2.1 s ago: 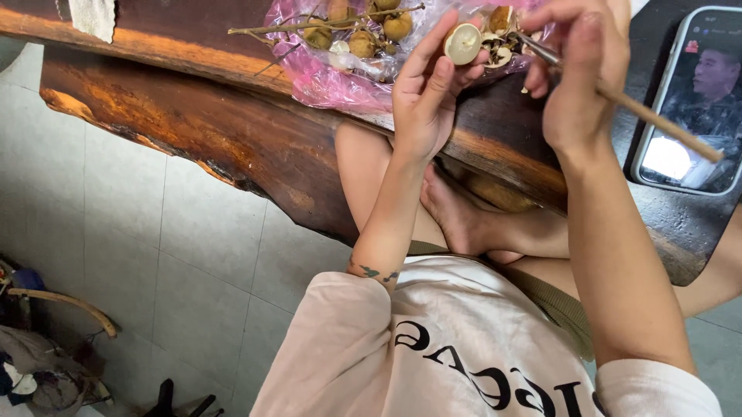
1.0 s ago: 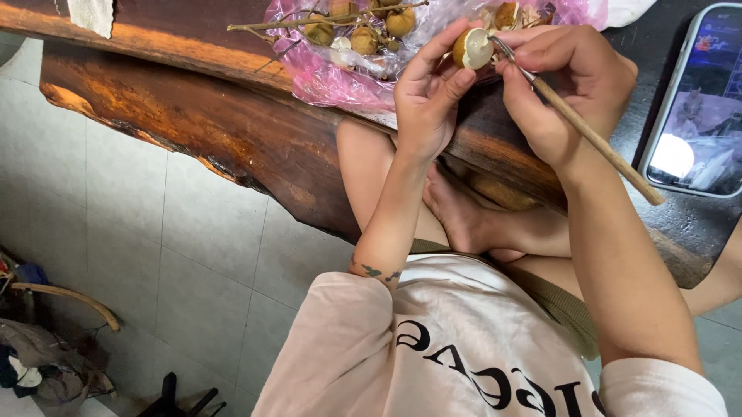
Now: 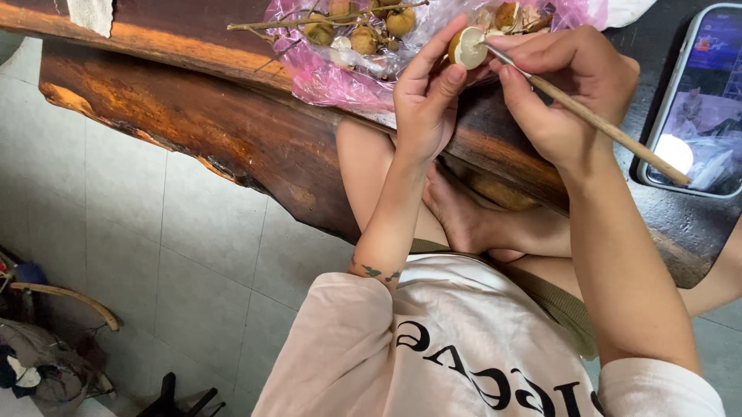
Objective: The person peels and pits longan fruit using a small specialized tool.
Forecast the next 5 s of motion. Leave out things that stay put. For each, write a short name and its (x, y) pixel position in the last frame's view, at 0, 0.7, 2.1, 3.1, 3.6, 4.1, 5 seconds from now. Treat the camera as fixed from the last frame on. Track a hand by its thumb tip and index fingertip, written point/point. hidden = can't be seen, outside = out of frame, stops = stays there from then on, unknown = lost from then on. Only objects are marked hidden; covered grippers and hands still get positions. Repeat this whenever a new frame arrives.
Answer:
wooden-handled pitting tool: (586, 114) (578, 120) (592, 103) (626, 82) (571, 109) (548, 120) (554, 117)
right hand: (508, 61)/(531, 71) (512, 65)/(533, 80) (521, 50)/(542, 56) (543, 31)/(565, 36) (498, 58)/(514, 59) (490, 70)/(504, 78) (492, 70)/(503, 65)

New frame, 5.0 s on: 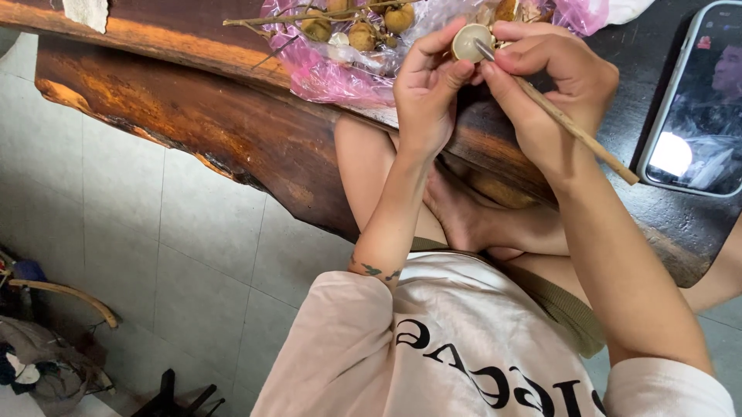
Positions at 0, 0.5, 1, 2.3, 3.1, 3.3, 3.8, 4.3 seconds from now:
wooden-handled pitting tool: (556, 114) (563, 115) (566, 108) (569, 107) (585, 100) (605, 89) (613, 84) (615, 77)
cut-open longan: (473, 44) (474, 51) (476, 39) (474, 49) (481, 47) (484, 52) stops
left hand: (463, 64)/(457, 29) (455, 63)/(473, 30) (466, 61)/(464, 26) (449, 55)/(471, 27) (468, 61)/(473, 24) (471, 63)/(479, 33) stops
right hand: (494, 66)/(505, 61) (489, 74)/(507, 78) (499, 61)/(510, 56) (489, 70)/(507, 74) (498, 60)/(509, 61) (509, 58)/(526, 60) (513, 56)/(531, 59) (517, 54)/(538, 58)

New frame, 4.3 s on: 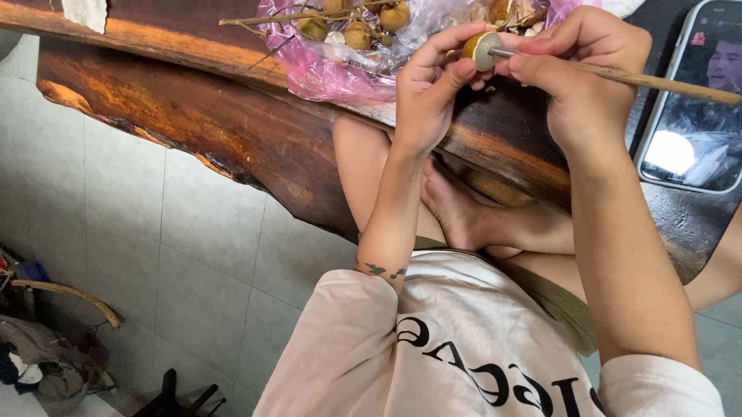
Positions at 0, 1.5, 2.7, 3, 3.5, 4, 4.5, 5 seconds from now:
wooden-handled pitting tool: (614, 75) (591, 85) (574, 90) (577, 90) (601, 84) (594, 81) (585, 79) (585, 61)
cut-open longan: (483, 51) (475, 47) (465, 45) (469, 49) (484, 59) (478, 52) (471, 46) (441, 20)
left hand: (470, 62)/(476, 33) (461, 55)/(469, 28) (446, 52)/(462, 14) (452, 51)/(468, 17) (468, 55)/(485, 41) (456, 49)/(477, 34) (448, 44)/(467, 27) (436, 37)/(431, 4)
right hand: (516, 52)/(537, 57) (513, 51)/(534, 66) (493, 62)/(510, 58) (493, 66)/(509, 60) (506, 63)/(522, 65) (511, 62)/(532, 73) (509, 57)/(529, 59) (539, 6)/outside

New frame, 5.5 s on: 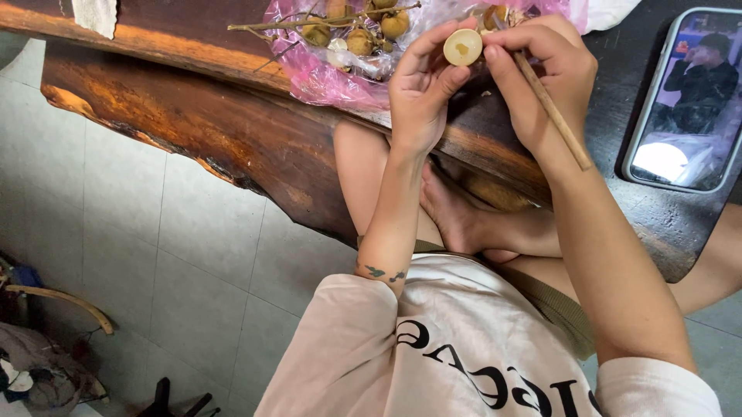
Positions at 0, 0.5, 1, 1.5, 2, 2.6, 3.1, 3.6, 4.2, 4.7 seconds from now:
wooden-handled pitting tool: (543, 95) (562, 97) (564, 100) (566, 97) (564, 101) (565, 87) (566, 88) (575, 77) (591, 78) (534, 91)
cut-open longan: (463, 47) (477, 56) (478, 61) (469, 78) (453, 79) (466, 106) (445, 84) (455, 101) (389, 72) (452, 62)
left hand: (465, 72)/(453, 33) (477, 80)/(464, 43) (467, 77)/(472, 43) (447, 92)/(477, 50) (472, 90)/(462, 57) (474, 130)/(475, 101) (458, 101)/(451, 62) (462, 123)/(455, 95) (383, 86)/(376, 54) (455, 83)/(442, 45)
right hand: (495, 52)/(493, 43) (503, 56)/(505, 47) (515, 65)/(514, 57) (522, 50)/(523, 43) (520, 51)/(519, 46) (534, 37)/(535, 34) (534, 38)/(535, 32) (552, 33)/(554, 26) (558, 24)/(559, 20) (481, 56)/(481, 49)

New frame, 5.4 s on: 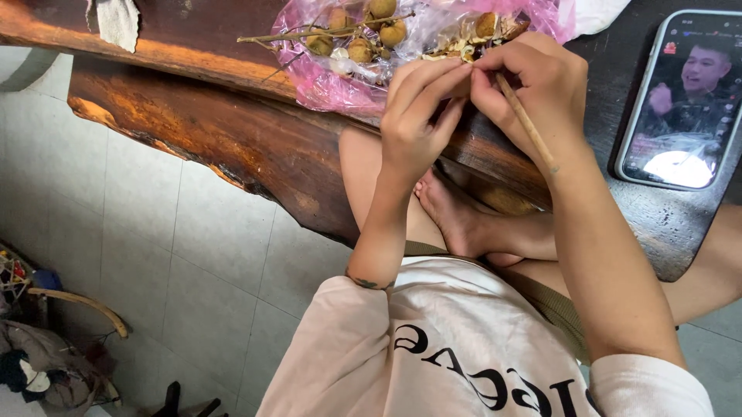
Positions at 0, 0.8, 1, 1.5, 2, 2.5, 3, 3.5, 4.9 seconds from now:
wooden-handled pitting tool: (517, 107) (571, 86) (583, 80) (574, 83) (570, 79) (566, 72) (575, 68) (591, 62) (578, 52)
cut-open longan: (459, 77) (467, 78) (463, 77) (456, 75) (452, 78) (451, 80) (449, 79) (429, 81) hidden
left hand: (463, 95)/(464, 65) (468, 90)/(452, 66) (470, 93)/(450, 71) (460, 94)/(442, 65) (445, 92)/(441, 61) (447, 94)/(438, 67) (438, 85)/(443, 63) (433, 86)/(430, 61) (486, 116)/(514, 82)
right hand: (485, 79)/(487, 68) (488, 53)/(488, 54) (493, 51)/(491, 53) (490, 54)/(488, 57) (492, 57)/(485, 59) (502, 51)/(492, 64) (501, 49)/(489, 56) (512, 32)/(503, 41) (547, 19)/(539, 5)

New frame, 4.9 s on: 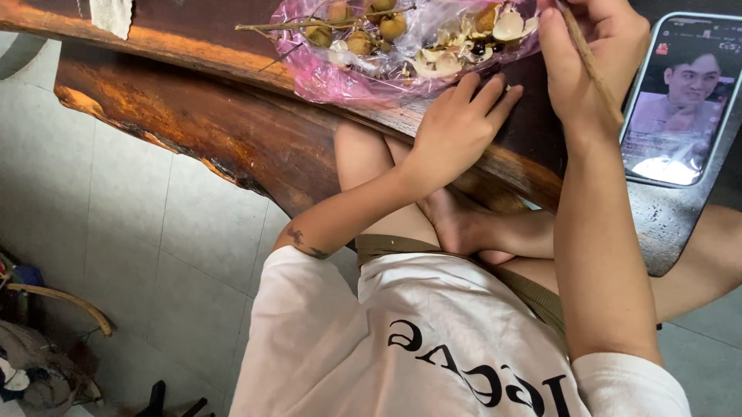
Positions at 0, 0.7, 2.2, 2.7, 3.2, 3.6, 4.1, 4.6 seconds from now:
wooden-handled pitting tool: (586, 56) (578, 59) (545, 74) (530, 73) (531, 71) (532, 66) (541, 65) (540, 64)
whole brown longan: (359, 42) (359, 42) (359, 42) (359, 42) (359, 42) (381, 34) outside outside
longan twig: (320, 23) (320, 23) hidden hidden hidden (336, 18) stops
left hand: (491, 117)/(520, 84) (484, 116)/(487, 109) unknown
right hand: (556, 22)/(548, 7) (545, 10)/(547, 14) (518, 44)/(515, 11) (506, 46)/(502, 13) (505, 44)/(504, 14) (508, 37)/(509, 12) (520, 32)/(519, 12) (517, 30)/(518, 11)

